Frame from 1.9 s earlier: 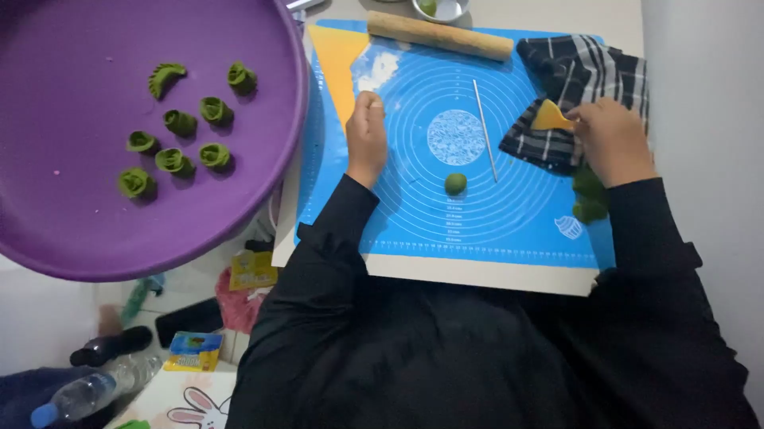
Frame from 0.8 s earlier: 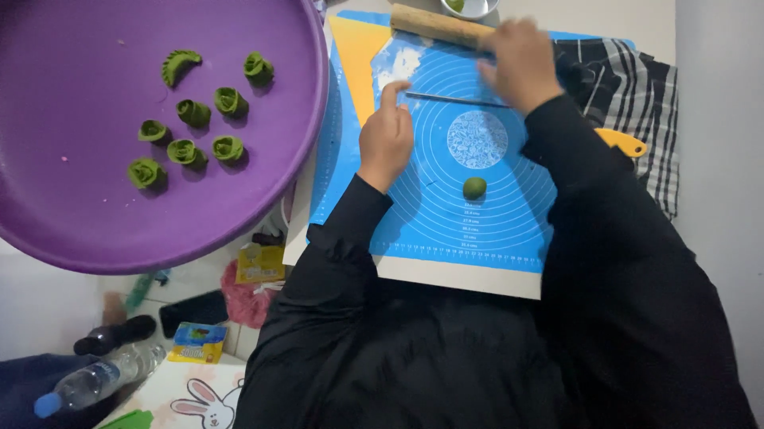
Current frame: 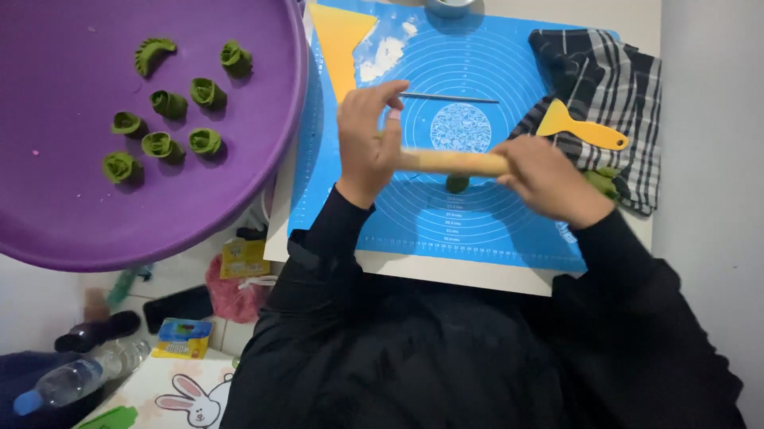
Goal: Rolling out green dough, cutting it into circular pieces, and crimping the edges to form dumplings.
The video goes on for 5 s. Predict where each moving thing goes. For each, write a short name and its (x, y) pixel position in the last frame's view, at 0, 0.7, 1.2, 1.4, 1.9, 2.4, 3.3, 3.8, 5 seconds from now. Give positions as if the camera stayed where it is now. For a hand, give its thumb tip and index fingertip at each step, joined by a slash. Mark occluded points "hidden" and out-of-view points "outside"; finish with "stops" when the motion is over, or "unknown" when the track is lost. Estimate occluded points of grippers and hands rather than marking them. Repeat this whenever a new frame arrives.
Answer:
wooden rolling pin: (448, 162) (464, 182) (473, 193) (471, 191) (470, 206) (474, 234) (464, 199) (469, 168) (471, 155)
larger piece of green dough: (457, 182) (457, 182) (457, 182) (460, 199) (457, 209) (468, 202) (459, 183) (463, 162) (464, 151)
left hand: (396, 119)/(407, 85) (439, 155)/(432, 149) (448, 149)/(435, 133) (442, 139)/(431, 116) (441, 155)/(435, 126) (447, 188)/(438, 163) (449, 154)/(430, 113) (451, 111)/(422, 69) (444, 82)/(412, 45)
right hand: (501, 178)/(494, 158) (487, 150)/(499, 173) (491, 161)/(501, 162) (491, 156)/(496, 136) (490, 170)/(492, 133) (479, 207)/(492, 170) (481, 172)/(490, 133) (488, 135)/(501, 90) (494, 101)/(520, 58)

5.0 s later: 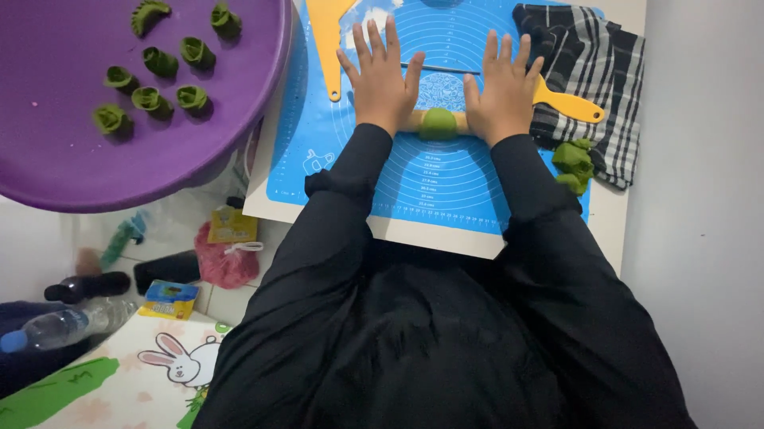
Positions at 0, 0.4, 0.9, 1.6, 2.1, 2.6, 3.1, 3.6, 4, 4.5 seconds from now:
wooden rolling pin: (439, 123) (440, 150) (442, 171) (474, 159) (490, 183) (533, 201) (548, 153) (541, 183) (508, 151) (458, 197)
larger piece of green dough: (438, 124) (441, 157) (441, 170) (465, 142) (474, 132) (481, 126) (475, 154) (492, 177) (447, 194) (456, 181)
left hand: (419, 57)/(389, 20) (427, 119)/(399, 80) (436, 174)/(425, 133) (463, 137)/(453, 138) (459, 88)/(466, 101) (459, 134)/(465, 136) (465, 160)/(451, 130) (498, 164)/(497, 156) (432, 108)/(445, 95) (430, 174)/(433, 141)
right hand: (469, 77)/(493, 34) (459, 127)/(482, 87) (465, 165)/(477, 125) (473, 166)/(484, 147) (519, 144)/(528, 155) (509, 146)/(541, 149) (540, 144)/(572, 139) (523, 150)/(572, 142) (492, 168)/(543, 134) (451, 210)/(475, 165)

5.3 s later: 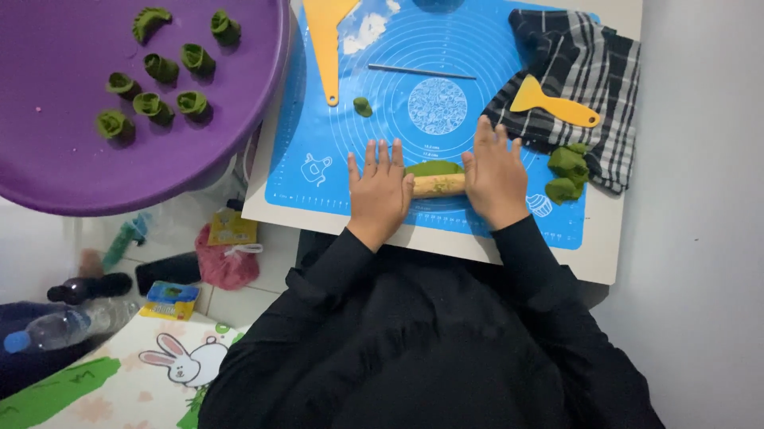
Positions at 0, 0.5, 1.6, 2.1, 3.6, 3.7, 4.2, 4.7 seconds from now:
wooden rolling pin: (437, 186) (436, 179) (433, 138) (437, 148) (431, 137) (430, 133) (427, 125) (435, 154)
larger piece of green dough: (434, 169) (433, 164) (432, 138) (437, 157) (433, 139) (431, 132) (428, 125) (434, 148)
left hand: (412, 175)/(398, 141) (411, 171)/(395, 138) (399, 85)/(378, 49) (430, 138)/(391, 85) (426, 129)/(380, 67) (422, 114)/(378, 57) (415, 94)/(374, 41) (434, 179)/(391, 120)
right hand: (462, 154)/(482, 118) (468, 145)/(476, 109) (466, 64)/(488, 22) (463, 93)/(493, 53) (459, 88)/(482, 54) (458, 77)/(482, 45) (459, 64)/(486, 24) (465, 123)/(482, 87)

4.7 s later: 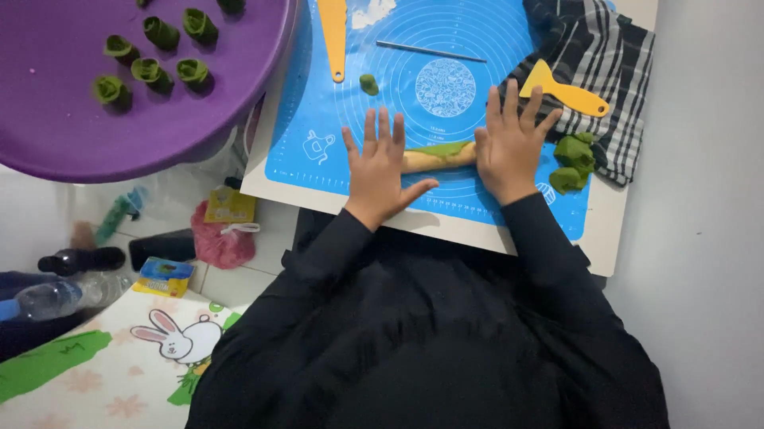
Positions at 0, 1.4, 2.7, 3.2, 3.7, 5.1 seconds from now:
small yellow scraper: (566, 95) (458, 195) (477, 150) (450, 190) (445, 180) (446, 137)
wooden rolling pin: (442, 156) (432, 157) (434, 159) (434, 158) (433, 159) (428, 164)
larger piece of green dough: (442, 150) (426, 145) (426, 145) (426, 145) (427, 148) (420, 144)
left hand: (439, 182)/(397, 118) (390, 179)/(388, 152) (391, 183)/(390, 154) (389, 182)/(389, 154) (388, 183)/(391, 157) (388, 183)/(392, 159)
right hand: (475, 126)/(494, 88) (466, 208)/(457, 203) (474, 144)/(472, 145) (452, 187)/(442, 189) (447, 172)/(437, 176) (443, 129)/(440, 133)

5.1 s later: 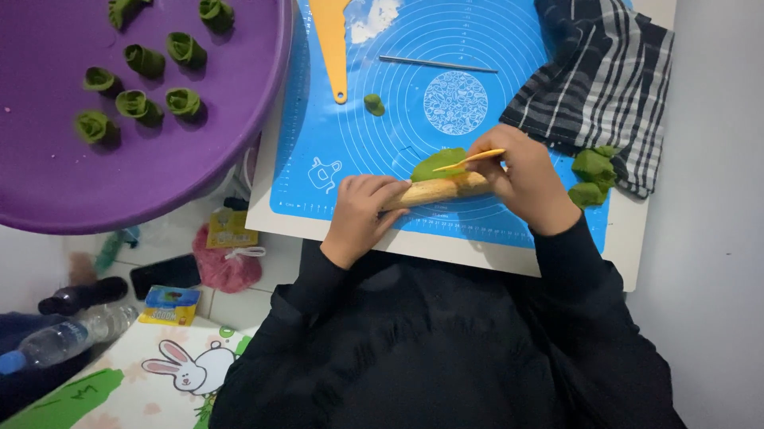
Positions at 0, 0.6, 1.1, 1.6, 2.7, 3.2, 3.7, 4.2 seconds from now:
small yellow scraper: (469, 160) (463, 161) (536, 132) (515, 137) stops
wooden rolling pin: (451, 188) (457, 212) (469, 228) (462, 221) (453, 32) stops
left hand: (407, 207)/(412, 183) (414, 236)/(416, 237) (418, 247)/(420, 220) (410, 223)/(409, 199) (438, 216)/(430, 170) (437, 213)/(424, 177) stops
right hand: (469, 156)/(467, 161) (463, 159)/(466, 160) (542, 154)/(527, 131) (501, 252)/(500, 203) (458, 122)/(456, 87) (428, 206)/(437, 172) (439, 205)/(447, 172) (466, 174)/(474, 147)

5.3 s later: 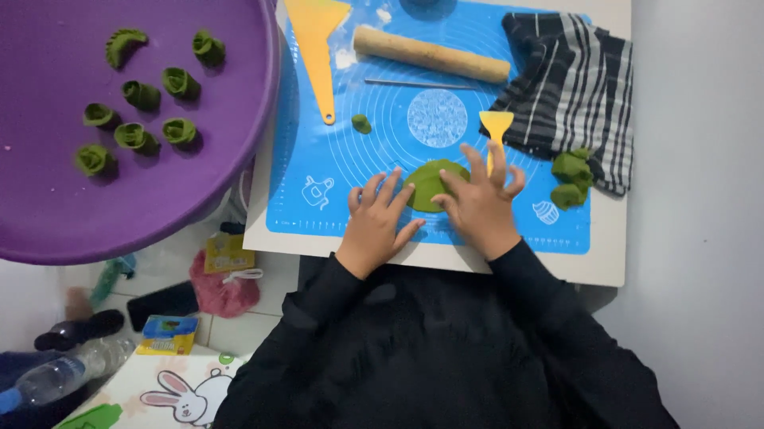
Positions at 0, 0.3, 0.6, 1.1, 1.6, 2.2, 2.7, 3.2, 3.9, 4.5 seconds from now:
larger piece of green dough: (436, 186) (436, 186) (436, 186) (434, 189) (424, 162) (435, 179) stops
small green lump: (361, 123) (361, 123) (361, 123) (361, 123) (361, 123) (364, 128) (344, 176) (350, 184) (387, 187) (448, 166)
left hand: (425, 220)/(410, 187) (423, 219)/(409, 185) (423, 220)/(408, 184) (420, 219)/(403, 175) (343, 192)/(340, 155) (330, 198)/(343, 177) (341, 181)/(346, 159) (349, 195)/(353, 176) (397, 191)/(395, 210) (441, 176)/(453, 164)
right hand: (429, 198)/(446, 175) (416, 207)/(433, 174) (450, 180)/(461, 161) (450, 170)/(455, 171) (415, 194)/(415, 179) (365, 127)/(357, 120) (335, 179)/(327, 157) (342, 182)/(334, 165) (379, 209)/(378, 170) (444, 188)/(437, 163)

